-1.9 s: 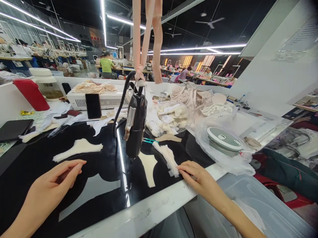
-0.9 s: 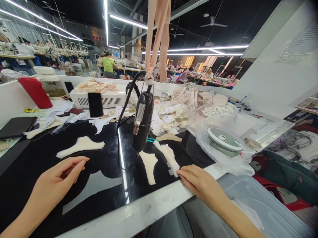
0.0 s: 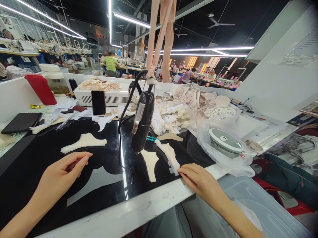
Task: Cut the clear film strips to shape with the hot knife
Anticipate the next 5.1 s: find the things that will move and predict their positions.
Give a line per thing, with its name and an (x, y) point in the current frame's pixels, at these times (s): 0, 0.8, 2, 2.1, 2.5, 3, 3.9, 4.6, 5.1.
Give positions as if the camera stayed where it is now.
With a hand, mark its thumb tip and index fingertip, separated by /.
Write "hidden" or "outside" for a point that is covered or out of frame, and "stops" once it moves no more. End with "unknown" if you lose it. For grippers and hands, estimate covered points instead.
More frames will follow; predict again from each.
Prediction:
clear T-shaped film piece: hidden (180, 139) (111, 205) (111, 203) (119, 179) (108, 175) (91, 199) (95, 197) (100, 190)
left hand: (88, 161)/(88, 157) (89, 159)/(91, 158) (123, 197)/(122, 190) (122, 193)/(120, 191) (109, 195)/(107, 193) (88, 179)/(84, 187) (84, 193)/(79, 195) (84, 193)/(88, 189) (97, 180)/(96, 184)
right hand: (184, 173)/(178, 172) (190, 138)/(188, 140) (130, 172)/(127, 186) (128, 172)/(125, 185) (126, 167)/(133, 178) (125, 165)/(131, 178) (119, 179)/(121, 192) (96, 189)/(100, 190) (104, 180)/(110, 177)

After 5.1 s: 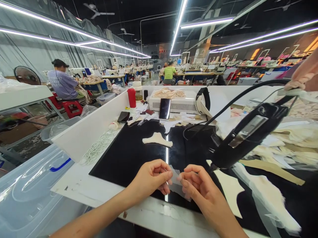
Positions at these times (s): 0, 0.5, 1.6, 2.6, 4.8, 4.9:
black electric hot knife: (250, 134) (250, 134) (250, 134) (250, 134) (245, 136) (236, 134)
clear T-shaped film piece: (176, 182) (172, 174) (169, 175) (170, 175) (181, 184) (181, 184)
left hand: (178, 173)/(171, 175) (173, 165)/(171, 171) (165, 172)/(163, 172) (166, 172)/(163, 175) (184, 192)/(179, 186) (184, 192)/(180, 186)
right hand: (182, 176)/(182, 176) (175, 179)/(174, 180) (176, 174)/(173, 175) (177, 173)/(174, 176) (237, 139)/(239, 124) (224, 139)/(231, 125)

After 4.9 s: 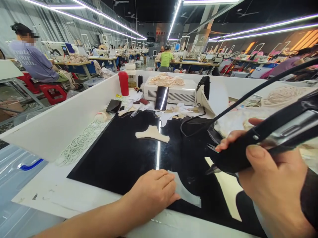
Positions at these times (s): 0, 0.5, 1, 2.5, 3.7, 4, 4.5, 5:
black electric hot knife: (271, 138) (241, 139) (242, 140) (227, 136) (314, 171) (300, 167) stops
left hand: (181, 195)/(176, 186) (182, 196)/(178, 185) (181, 195)/(177, 184) (182, 197)/(176, 187) (190, 213)/(187, 195) (201, 225)/(196, 202) (197, 224)/(196, 197) (194, 224)/(197, 196)
right hand: (244, 142)/(250, 123) (205, 150)/(214, 130) (206, 150)/(215, 131) (198, 142)/(204, 127) (274, 187)/(269, 154) (265, 182)/(261, 153) (268, 184)/(263, 153) (267, 182)/(264, 152)

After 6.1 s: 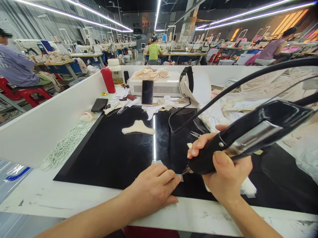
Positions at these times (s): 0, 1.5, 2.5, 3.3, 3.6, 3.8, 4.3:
black electric hot knife: (248, 138) (249, 137) (233, 137) (165, 139) (162, 137) (163, 139) (158, 139)
clear T-shaped film piece: (159, 169) (159, 169) (162, 173) (148, 178) stops
clear T-shaped film piece: (159, 168) (159, 168) (162, 173) (147, 177) stops
left hand: (178, 202)/(181, 179) (178, 202)/(179, 176) (162, 191)/(163, 171) (142, 180)/(141, 176) (141, 179)/(139, 180) (140, 181)/(139, 180) (135, 187)/(138, 181)
right hand: (212, 150)/(219, 130) (213, 147)/(220, 129) (193, 153)/(196, 136) (143, 153)/(154, 131) (140, 154)/(151, 133) (140, 158)/(152, 136) (136, 155)/(150, 135)

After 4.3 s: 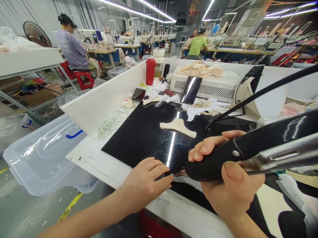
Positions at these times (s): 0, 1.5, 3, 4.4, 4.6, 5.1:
black electric hot knife: (263, 148) (258, 146) outside outside outside (312, 173)
left hand: (171, 183)/(173, 179) (170, 177)/(173, 169) (186, 187)/(202, 174) (187, 199)/(206, 177) (188, 199)/(205, 176) (188, 198)/(207, 174)
right hand: (222, 158)/(227, 138) (212, 149)/(221, 136) (260, 148)/(300, 133) (258, 164)/(285, 143) (254, 163)/(280, 143) (248, 170)/(267, 145)

